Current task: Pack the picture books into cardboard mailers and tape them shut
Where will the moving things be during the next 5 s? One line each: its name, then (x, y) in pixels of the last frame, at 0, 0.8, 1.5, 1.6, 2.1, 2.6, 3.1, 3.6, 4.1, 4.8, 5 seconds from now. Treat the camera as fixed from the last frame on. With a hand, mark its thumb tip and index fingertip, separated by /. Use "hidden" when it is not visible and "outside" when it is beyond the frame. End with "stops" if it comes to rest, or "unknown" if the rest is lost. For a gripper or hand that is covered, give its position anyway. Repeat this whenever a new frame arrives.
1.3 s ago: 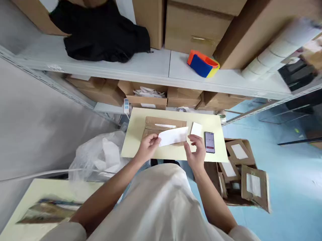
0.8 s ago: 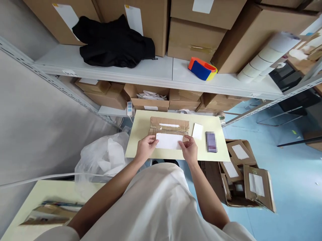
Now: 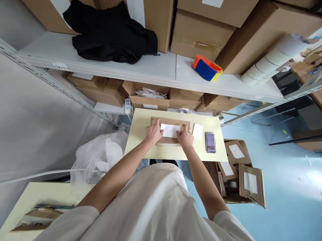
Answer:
white shipping label: (170, 131) (170, 132) (170, 132) (170, 130) (211, 139) (252, 172) (226, 164) stops
taped cardboard mailer: (170, 131) (170, 131) (170, 131) (170, 131) (210, 139) (252, 174) (228, 165) stops
left hand: (162, 130)/(158, 120) (166, 147)/(169, 135) (154, 133)/(148, 126) (153, 132)/(151, 127) (207, 129)/(201, 123) (272, 163)/(261, 155) (243, 153)/(238, 147) (159, 159)/(156, 155) (111, 204)/(114, 200) outside outside
right hand: (178, 132)/(183, 126) (170, 145)/(173, 132) (188, 140)/(192, 134) (188, 137)/(190, 133) (245, 166)/(240, 157) (293, 210)/(291, 207) (268, 186)/(265, 181) (205, 153)/(202, 148) (143, 179)/(137, 178) (121, 202)/(115, 207) (103, 227)/(99, 231)

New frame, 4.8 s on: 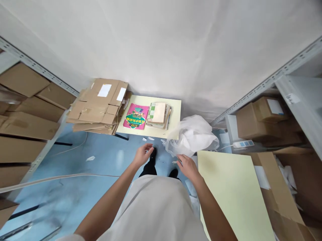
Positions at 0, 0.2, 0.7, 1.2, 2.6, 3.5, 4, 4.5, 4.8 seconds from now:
pink picture book: (136, 116) (136, 116) (139, 119) (140, 122) (195, 161) (238, 216) (246, 223) (263, 229) (268, 234)
left hand: (154, 148)/(153, 147) (146, 138)/(146, 136) (130, 126)/(128, 121) (127, 124)/(128, 124) (190, 147)/(191, 146) (228, 206)/(222, 200) (237, 205)/(234, 200) (262, 221)/(256, 232) (256, 225)/(247, 216)
right hand: (178, 161)/(174, 157) (164, 150)/(161, 147) (138, 137)/(141, 131) unknown

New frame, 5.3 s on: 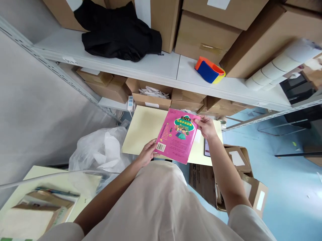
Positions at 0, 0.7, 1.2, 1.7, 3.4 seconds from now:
pink picture book: (177, 135) (179, 134) (177, 133) (177, 128) (143, 116)
left hand: (159, 144)/(160, 140) (160, 148)/(161, 141) (164, 145)/(167, 143) (160, 131)/(161, 129) (135, 123)/(137, 120)
right hand: (194, 119)/(196, 117) (194, 120)/(195, 117) (189, 113)/(187, 111) (185, 113)/(183, 111) (151, 121)/(151, 120)

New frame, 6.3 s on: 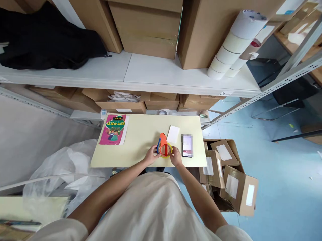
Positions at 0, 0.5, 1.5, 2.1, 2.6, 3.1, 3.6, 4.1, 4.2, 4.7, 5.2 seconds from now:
white foam wrap sheet: hidden hidden (60, 175) (61, 167) (30, 164) (43, 150) (104, 158) (126, 150) (127, 151) (125, 155) (116, 155)
left hand: (161, 155)/(159, 147) (160, 158)/(158, 150) (71, 174)/(71, 170) (64, 168)/(65, 166) (12, 168)/(18, 158) unknown
right hand: (170, 153)/(171, 148) (171, 153)/(173, 149) (94, 166)/(91, 160) (62, 158)/(64, 158) (46, 141)/(56, 140) (72, 142)/(76, 138) (138, 146)/(143, 145) (146, 163)/(156, 154) (143, 164)/(151, 151) (140, 155)/(144, 147) (123, 134)/(125, 132)

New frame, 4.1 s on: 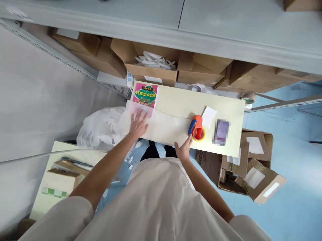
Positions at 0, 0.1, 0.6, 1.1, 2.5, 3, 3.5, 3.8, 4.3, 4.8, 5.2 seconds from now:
pink picture book: (144, 99) (144, 99) (144, 99) (145, 99) (174, 131) (173, 131) (171, 132) (172, 132) (169, 125) (152, 127) (166, 122)
white foam wrap sheet: (157, 125) (157, 126) (154, 128) (147, 127) (147, 127) (147, 127) (146, 127) (147, 127) (152, 129) (152, 129) (164, 124)
left hand: (146, 124)/(146, 113) (151, 131)/(148, 119) (146, 131)/(138, 122) (139, 103)/(137, 101) (161, 135)/(165, 127) (161, 135)/(164, 126) (161, 135)/(165, 126) (163, 137)/(167, 129) (177, 133)/(179, 129) (150, 129)/(153, 127) (159, 123)/(159, 116)
right hand: (177, 142)/(187, 134) (174, 142)/(183, 131) (169, 132)/(173, 124) (152, 107)/(154, 105) (178, 140)/(186, 135) (178, 140)/(182, 137) (176, 142)/(181, 136) (181, 139)/(187, 135) (175, 135)/(178, 133) (159, 134)/(160, 128) (174, 134)/(180, 127)

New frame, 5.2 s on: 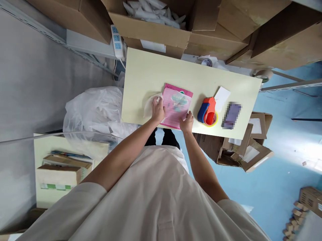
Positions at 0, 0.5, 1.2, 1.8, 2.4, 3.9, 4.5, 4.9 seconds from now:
pink picture book: (176, 107) (177, 108) (147, 98) (145, 86) (135, 67) (125, 96) stops
white foam wrap sheet: (171, 108) (173, 108) (151, 101) (148, 91) (138, 72) (117, 110) stops
left hand: (165, 107)/(164, 99) (167, 113)/(167, 103) (140, 104)/(141, 98) (138, 107)/(134, 97) (135, 97)/(130, 87) outside outside outside
right hand: (181, 119)/(188, 111) (184, 117)/(186, 113) (161, 110)/(167, 103) unknown

